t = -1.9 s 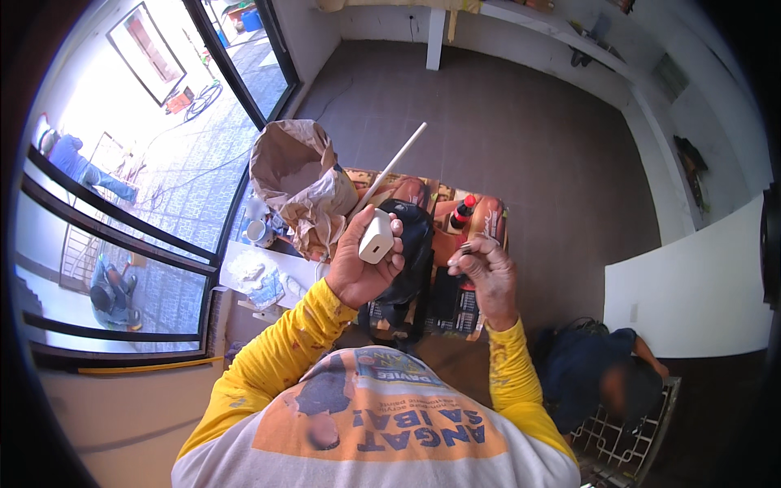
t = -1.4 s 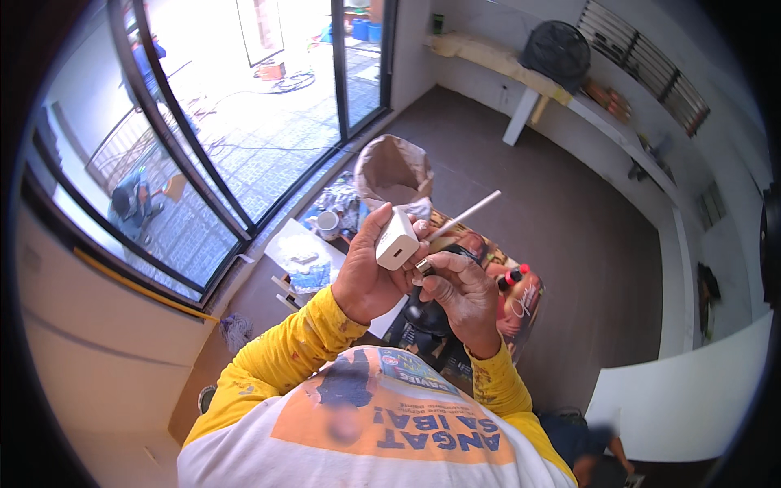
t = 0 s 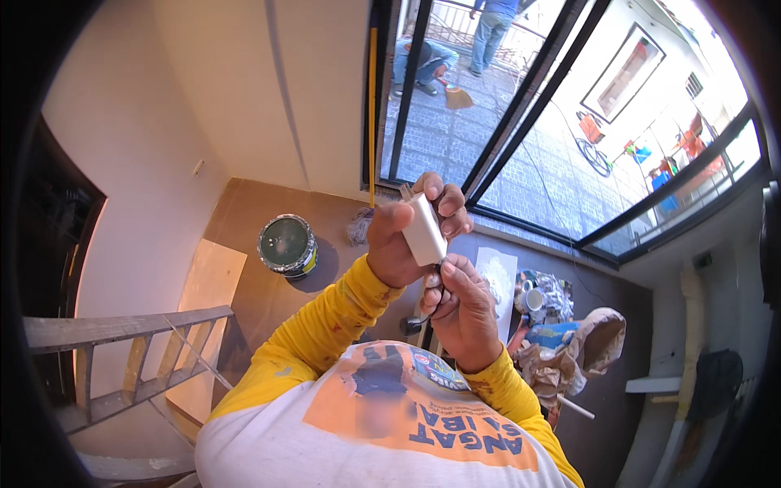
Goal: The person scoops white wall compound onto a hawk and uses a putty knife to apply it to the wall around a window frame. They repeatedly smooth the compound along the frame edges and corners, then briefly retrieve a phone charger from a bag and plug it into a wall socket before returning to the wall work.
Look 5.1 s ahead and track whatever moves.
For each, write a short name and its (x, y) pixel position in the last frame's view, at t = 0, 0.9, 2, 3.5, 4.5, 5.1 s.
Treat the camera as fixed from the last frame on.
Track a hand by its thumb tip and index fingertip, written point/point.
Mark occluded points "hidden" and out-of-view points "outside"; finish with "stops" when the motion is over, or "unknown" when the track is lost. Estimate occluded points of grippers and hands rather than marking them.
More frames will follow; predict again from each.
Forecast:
white charger adapter: (423, 229) (358, 150) (240, 113) (204, 146) (226, 151) (221, 176)
short black charging cable: (425, 315) (363, 176) (244, 161) (220, 147) (230, 154) (221, 179)
left hand: (396, 210)/(429, 197) (365, 135)/(355, 128) (336, 341)/(341, 351) (350, 324)/(352, 326) (247, 203)/(247, 211) (248, 196)/(245, 209)
right hand: (452, 266)/(441, 261) (362, 161)/(360, 140) (239, 113)/(209, 132) (190, 122)/(184, 135) (216, 146)/(216, 149) (213, 174)/(215, 174)

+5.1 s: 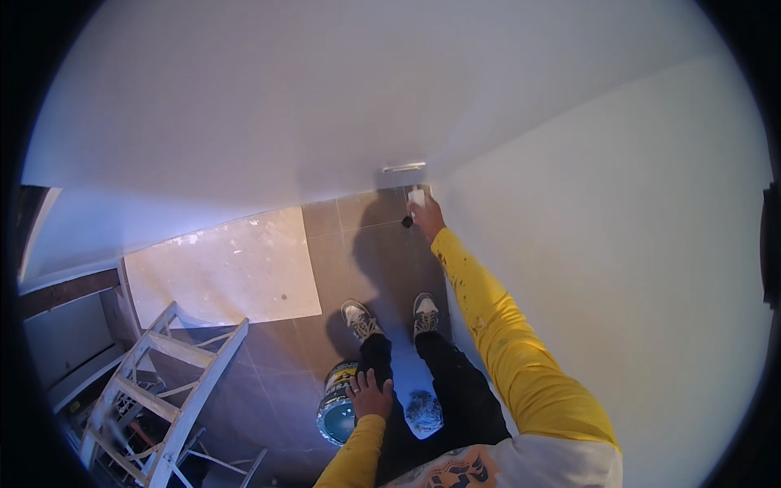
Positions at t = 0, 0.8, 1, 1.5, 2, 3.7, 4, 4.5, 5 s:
white charger adapter: (416, 199) (413, 176) (413, 173) (412, 173) (422, 175) hidden hidden hidden hidden
short black charging cable: (409, 220) (405, 209) (408, 205) (412, 206) (421, 202) hidden hidden hidden hidden
left hand: (389, 381)/(368, 370) (385, 384)/(364, 375) (386, 385)/(365, 376) (390, 389)/(369, 380) (393, 389)/(373, 382) (407, 439)/(407, 432) (375, 451)/(375, 445) outside unknown
right hand: (410, 203)/(413, 200) (407, 178)/(416, 176) (406, 176)/(416, 175) (405, 173)/(409, 172) (422, 230)/(431, 218) (228, 376)/(224, 365) (230, 485)/(228, 477) outside outside

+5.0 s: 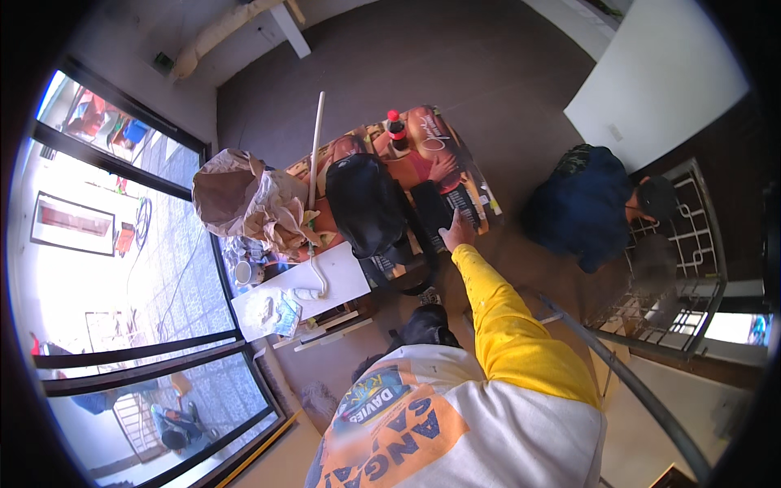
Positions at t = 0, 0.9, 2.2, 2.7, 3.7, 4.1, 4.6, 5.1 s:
black smartphone: (431, 205) (427, 203) (187, 358) (224, 365) (241, 358) (251, 344) (276, 323) (320, 290)
right hand: (438, 231)/(456, 209) (429, 228)/(442, 193) (267, 342)/(232, 271) (454, 282)/(458, 253) (447, 269)/(452, 250) (364, 319)/(366, 296) (381, 332)/(388, 310) (481, 335)/(490, 326)

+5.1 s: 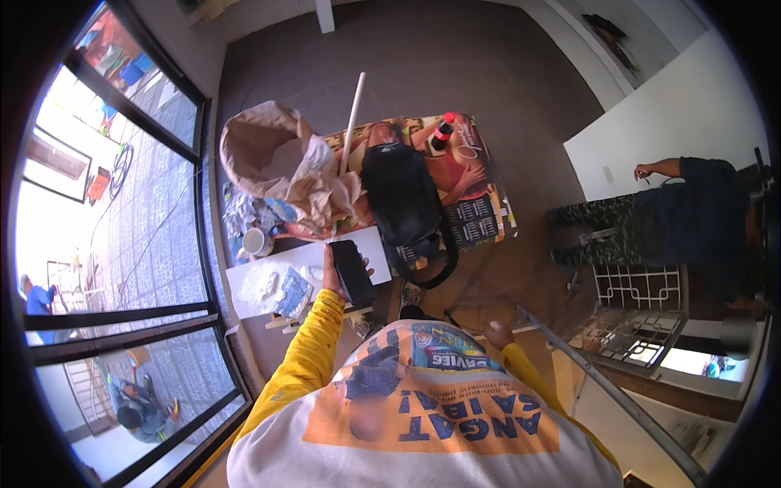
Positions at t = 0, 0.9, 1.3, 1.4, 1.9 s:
black smartphone: (351, 272) (349, 228) (362, 221) (363, 221) hidden
left hand: (324, 244)/(354, 246) (330, 210)/(341, 214) (344, 206)/(347, 212) (352, 209)/(349, 215) (371, 268)/(371, 251)
right hand: (484, 333)/(489, 326) (489, 378)/(499, 374) (481, 391)/(490, 386) (479, 392)/(487, 387) (443, 407)/(445, 400)

